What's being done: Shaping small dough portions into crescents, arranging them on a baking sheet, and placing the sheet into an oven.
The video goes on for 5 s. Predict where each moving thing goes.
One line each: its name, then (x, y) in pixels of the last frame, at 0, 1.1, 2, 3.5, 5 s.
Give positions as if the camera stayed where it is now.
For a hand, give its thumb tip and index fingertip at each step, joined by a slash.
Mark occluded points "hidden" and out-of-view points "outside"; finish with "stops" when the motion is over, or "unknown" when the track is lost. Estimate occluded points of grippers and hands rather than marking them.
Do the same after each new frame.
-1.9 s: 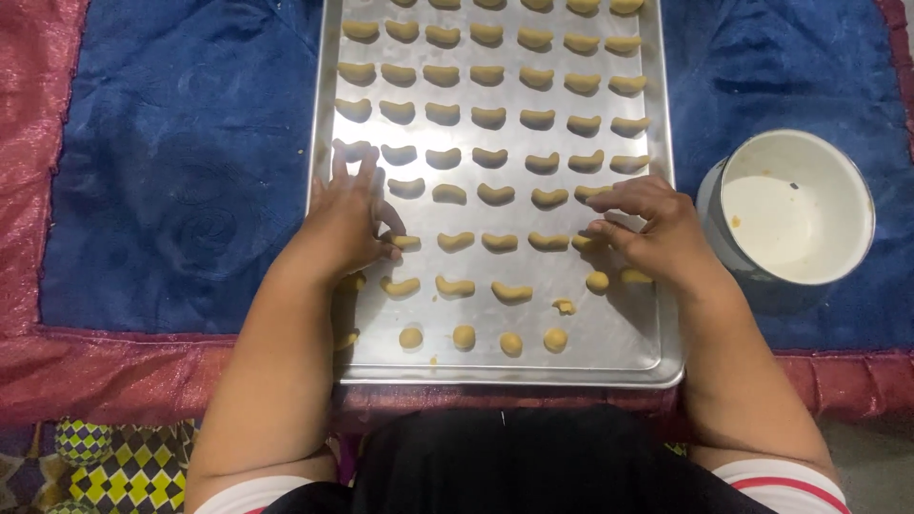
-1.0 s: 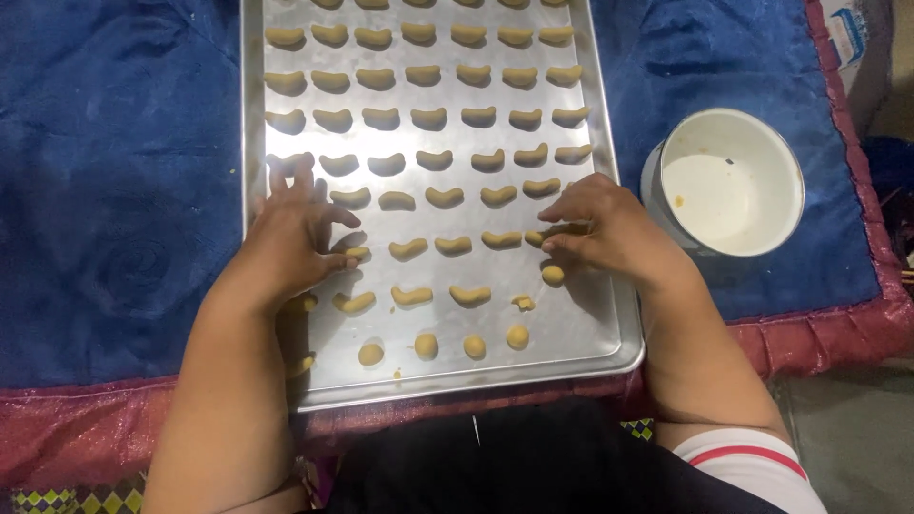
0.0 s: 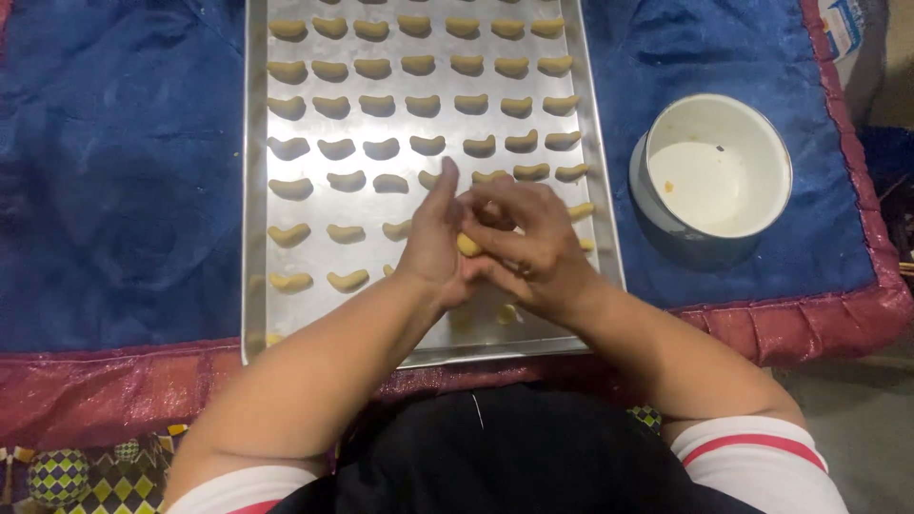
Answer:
small yellow dough portion: (468, 244) (474, 247) (451, 233) hidden hidden
left hand: (440, 165)/(509, 186) (439, 179)/(516, 202) (389, 158)/(489, 163) (413, 166)/(522, 184) (399, 174)/(494, 160)
right hand: (454, 273)/(453, 229) (465, 220)/(476, 142) (507, 252)/(500, 236) (441, 210)/(504, 126) (422, 340)/(461, 193)

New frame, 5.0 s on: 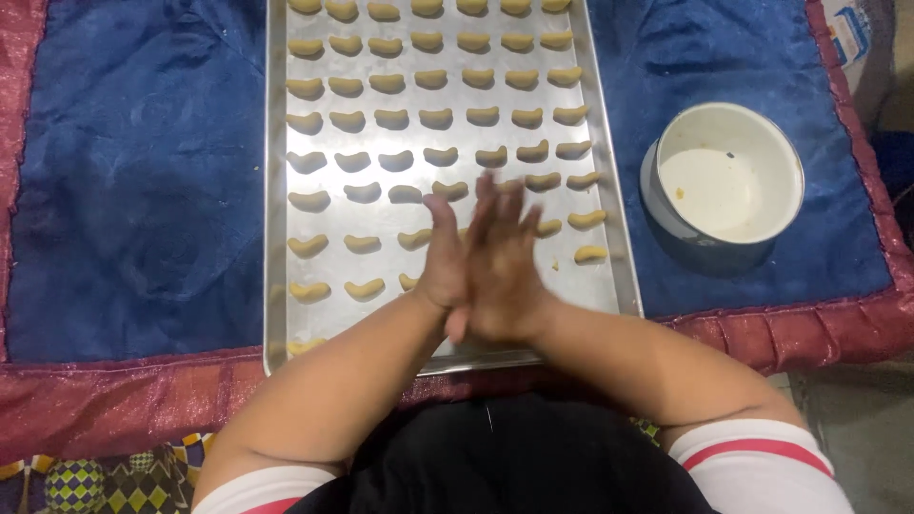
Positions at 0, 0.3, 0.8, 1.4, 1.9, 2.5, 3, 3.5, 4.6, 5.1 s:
small yellow dough portion: hidden (483, 265) (477, 269) (486, 259) (501, 261) (543, 255) (544, 276) (555, 269) (547, 268) (546, 268)
yellow dough crescent: hidden hidden hidden hidden hidden (483, 282) (483, 282) hidden (514, 272) (511, 273)
left hand: (420, 184)/(510, 170) (415, 207)/(525, 152) (423, 243)/(520, 162) (400, 189)/(502, 174) (426, 207)/(481, 158) (472, 181)/(467, 154) (525, 212)/(491, 170) (495, 304)/(499, 275) (507, 283)/(510, 266) (488, 286)/(493, 235)
right hand: (442, 346)/(479, 202) (445, 269)/(504, 172) (449, 303)/(495, 186) (508, 254)/(508, 192) (507, 260)/(498, 252) (546, 259)/(547, 249) (560, 281)/(556, 276) (559, 279)/(562, 265) (549, 281)/(549, 251) (551, 282)/(549, 252)

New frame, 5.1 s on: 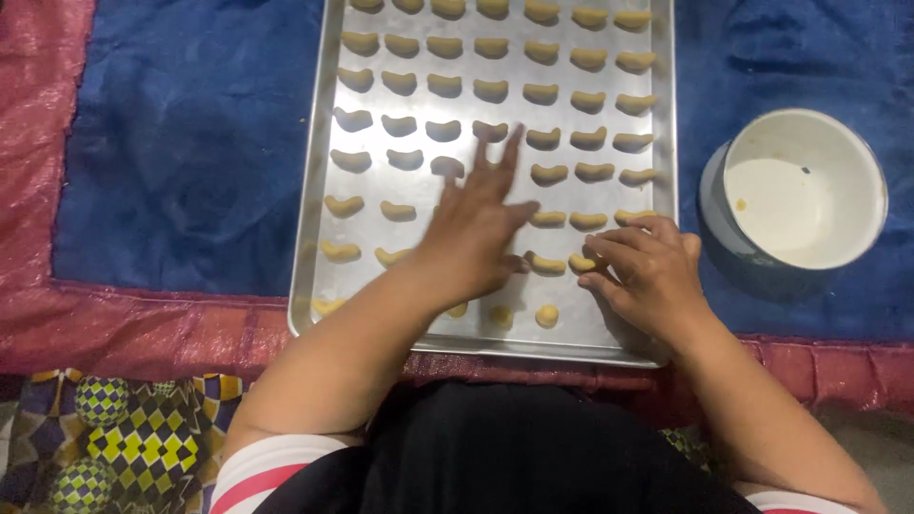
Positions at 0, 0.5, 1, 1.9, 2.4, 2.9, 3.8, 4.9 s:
yellow dough crescent: (327, 306) hidden hidden (336, 302) (505, 261) (504, 259) (498, 255) hidden
left hand: (519, 272)/(533, 220) (425, 281)/(429, 243) (433, 259)/(434, 233) (338, 318)/(330, 305) (495, 272)/(496, 252) (490, 282)/(492, 253) (477, 271)/(486, 249) (385, 230)/(486, 211)
right hand: (584, 277)/(587, 246) (531, 280)/(531, 253) (548, 278)/(541, 270) (540, 330)/(540, 303) (548, 336)/(550, 307) (553, 326)/(553, 299) (546, 322)/(542, 314) (413, 418)/(440, 269)

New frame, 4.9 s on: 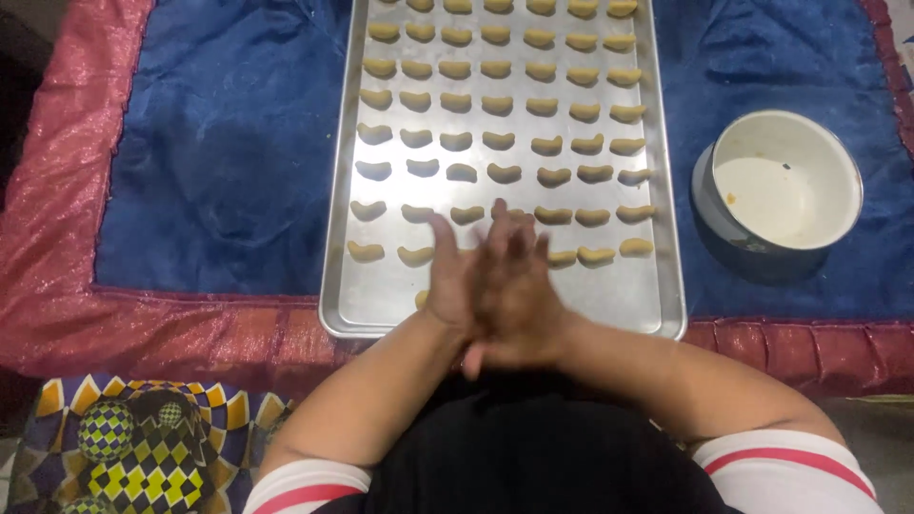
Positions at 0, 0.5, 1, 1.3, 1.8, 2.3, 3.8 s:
left hand: (422, 217)/(509, 201) (467, 230)/(558, 212) (449, 210)/(538, 193) (461, 227)/(555, 209) (447, 215)/(558, 189) (478, 220)/(583, 219) (446, 230)/(547, 207)
right hand: (454, 387)/(479, 240) (505, 257)/(550, 163) (478, 393)/(488, 258) (475, 402)/(508, 252) (507, 300)/(527, 208) (518, 246)/(571, 185) (590, 282)/(562, 178)

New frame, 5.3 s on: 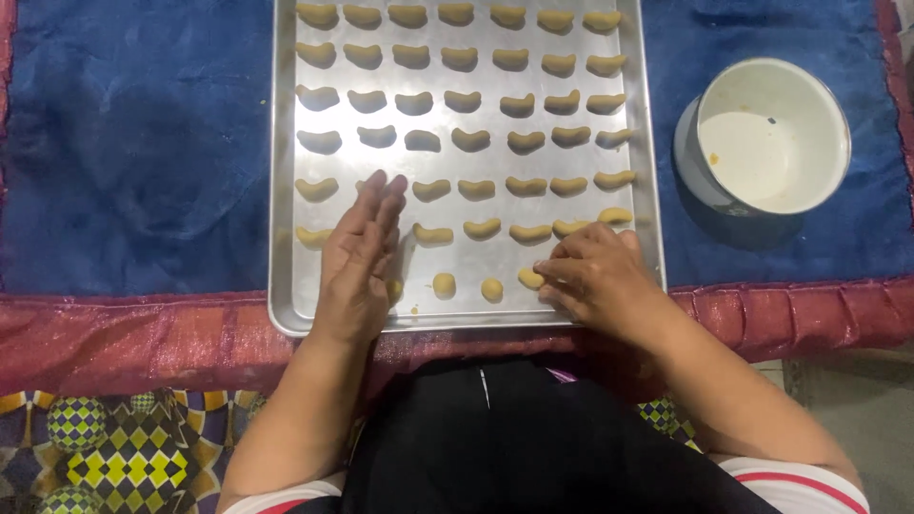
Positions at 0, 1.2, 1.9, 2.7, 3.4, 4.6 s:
small yellow dough portion: (491, 290) hidden hidden hidden hidden (466, 276)
left hand: (371, 227)/(377, 174) (384, 205)/(496, 177) (413, 230)/(489, 195) (382, 236)/(471, 182) (379, 237)/(475, 183) (348, 239)/(454, 182)
right hand: (549, 292)/(545, 278) (443, 259)/(479, 145) (432, 247)/(494, 146) (419, 392)/(445, 224) (426, 414)/(430, 251) (458, 315)/(467, 274)

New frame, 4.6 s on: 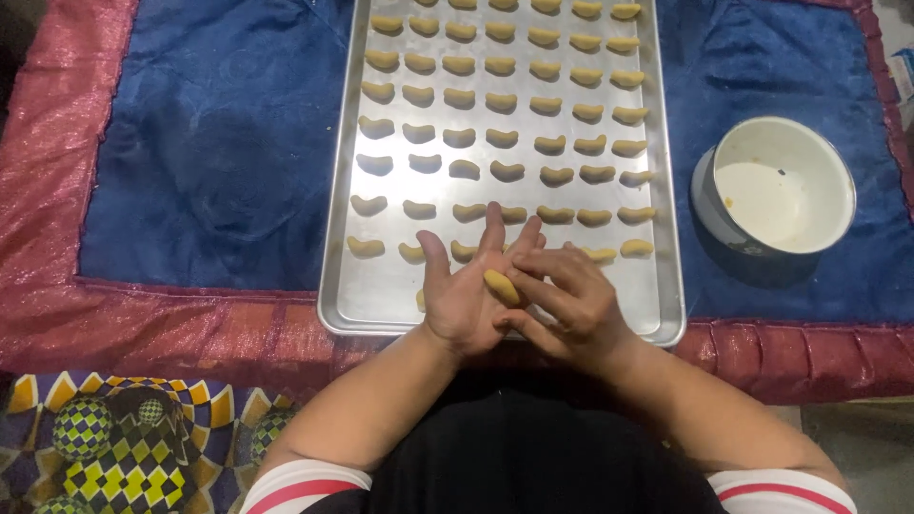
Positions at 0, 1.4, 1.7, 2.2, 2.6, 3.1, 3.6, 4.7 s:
small yellow dough portion: hidden (475, 297) (473, 302) (485, 284) (488, 285) (491, 286) hidden hidden
left hand: (407, 239)/(498, 201) (385, 221)/(418, 182) (404, 224)/(439, 191) (435, 215)/(526, 218) (445, 362)/(460, 217) (408, 220)/(513, 190) (427, 212)/(518, 207) (420, 136)/(514, 122)
right hand: (497, 316)/(509, 278) (516, 304)/(507, 278) (478, 300)/(472, 295) (480, 248)/(471, 180) (459, 332)/(480, 205) (469, 274)/(492, 202) (438, 355)/(464, 211) (436, 322)/(458, 177)

